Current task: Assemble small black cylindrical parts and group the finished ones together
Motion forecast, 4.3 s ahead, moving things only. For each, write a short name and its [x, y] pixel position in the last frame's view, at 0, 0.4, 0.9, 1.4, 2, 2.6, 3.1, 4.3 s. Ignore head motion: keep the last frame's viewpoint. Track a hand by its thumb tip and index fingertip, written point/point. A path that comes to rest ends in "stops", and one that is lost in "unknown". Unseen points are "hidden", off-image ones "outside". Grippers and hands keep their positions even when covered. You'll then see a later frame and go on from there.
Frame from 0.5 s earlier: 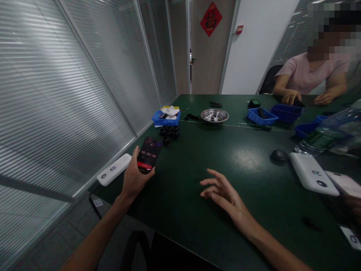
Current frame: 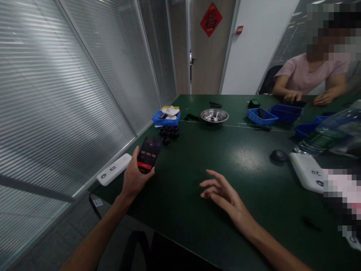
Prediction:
black smartphone: [148, 155] [148, 155] [148, 155] [148, 155] [146, 142] [148, 141] [142, 147] [142, 147]
left hand: [154, 167]/[137, 146] [154, 167]/[137, 146] [154, 167]/[137, 146] [154, 167]/[137, 146] [150, 151]/[137, 133] [147, 149]/[139, 135] [172, 145]/[157, 127] [173, 152]/[157, 137]
right hand: [212, 192]/[208, 173] [212, 192]/[208, 173] [212, 192]/[207, 174] [212, 192]/[206, 174] [212, 193]/[205, 175] [216, 193]/[209, 176] [232, 175]/[228, 161] [230, 186]/[226, 165]

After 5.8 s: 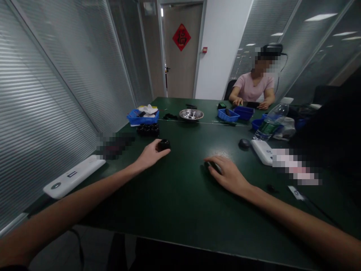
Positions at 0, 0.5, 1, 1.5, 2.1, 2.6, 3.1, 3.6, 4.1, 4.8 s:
black cylindrical part: [164, 145] [188, 169] [191, 167] stops
left hand: [169, 150]/[166, 143] [192, 178]/[192, 170] [192, 175]/[194, 164] stops
right hand: [211, 167]/[205, 160] [199, 172]/[197, 164] [199, 175]/[196, 163] [200, 175]/[196, 163] [201, 174]/[196, 163] [200, 177]/[196, 162] [200, 173]/[196, 165] [200, 176]/[196, 163] [201, 172]/[196, 165] [200, 174]/[196, 166]

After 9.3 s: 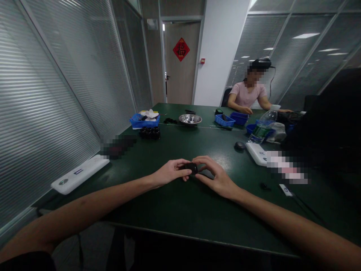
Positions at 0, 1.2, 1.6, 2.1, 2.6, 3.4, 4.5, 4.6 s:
black cylindrical part: [190, 168] [190, 170] [190, 168] [180, 160] [180, 163] [181, 163] [182, 170] [182, 170]
black ring part: hidden hidden hidden [199, 167] [199, 168] [197, 167] [194, 178] [193, 180]
left hand: [192, 172]/[194, 166] [193, 173]/[194, 166] [193, 172]/[194, 165] [184, 163]/[184, 154] [185, 171]/[182, 155] [185, 170]/[182, 156] [188, 179]/[191, 169] [188, 179]/[192, 169]
right hand: [198, 175]/[193, 163] [197, 176]/[194, 164] [198, 176]/[193, 166] [200, 172]/[199, 154] [199, 173]/[197, 158] [196, 174]/[199, 159] [198, 180]/[184, 169] [198, 181]/[183, 170]

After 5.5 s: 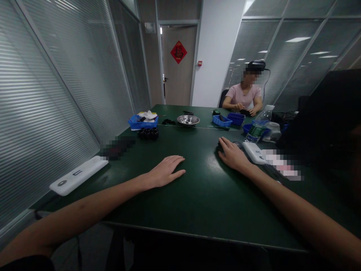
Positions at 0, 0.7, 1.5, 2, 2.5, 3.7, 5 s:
black cylindrical part: [221, 148] [231, 142] [231, 142] [231, 142] [234, 140] stops
black ring part: [221, 145] [231, 139] [231, 138] [231, 138] [234, 137] stops
black cylindrical part: hidden hidden hidden hidden hidden [156, 137] [185, 160]
left hand: [184, 173]/[185, 160] [184, 172]/[186, 161] [184, 172]/[186, 162] [173, 154]/[175, 150] [143, 139]/[141, 132] [159, 141]/[156, 141] [186, 171]/[191, 169]
right hand: [219, 153]/[218, 139] [227, 146]/[233, 135] [233, 144]/[231, 137] [230, 146]/[230, 137] [195, 171]/[189, 162] [191, 178]/[183, 173] [255, 179]/[249, 178]

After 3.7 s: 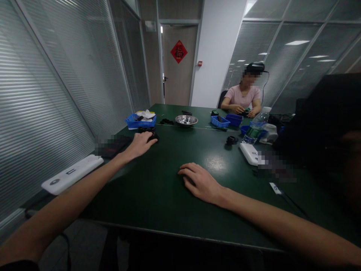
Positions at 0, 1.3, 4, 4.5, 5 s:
black cylindrical part: [153, 136] [181, 160] stops
left hand: [156, 140]/[153, 141] [182, 171]/[187, 170] unknown
right hand: [186, 179]/[179, 173] [251, 180]/[245, 180] [212, 216]/[201, 207] [211, 218]/[200, 210] [204, 196]/[194, 188]

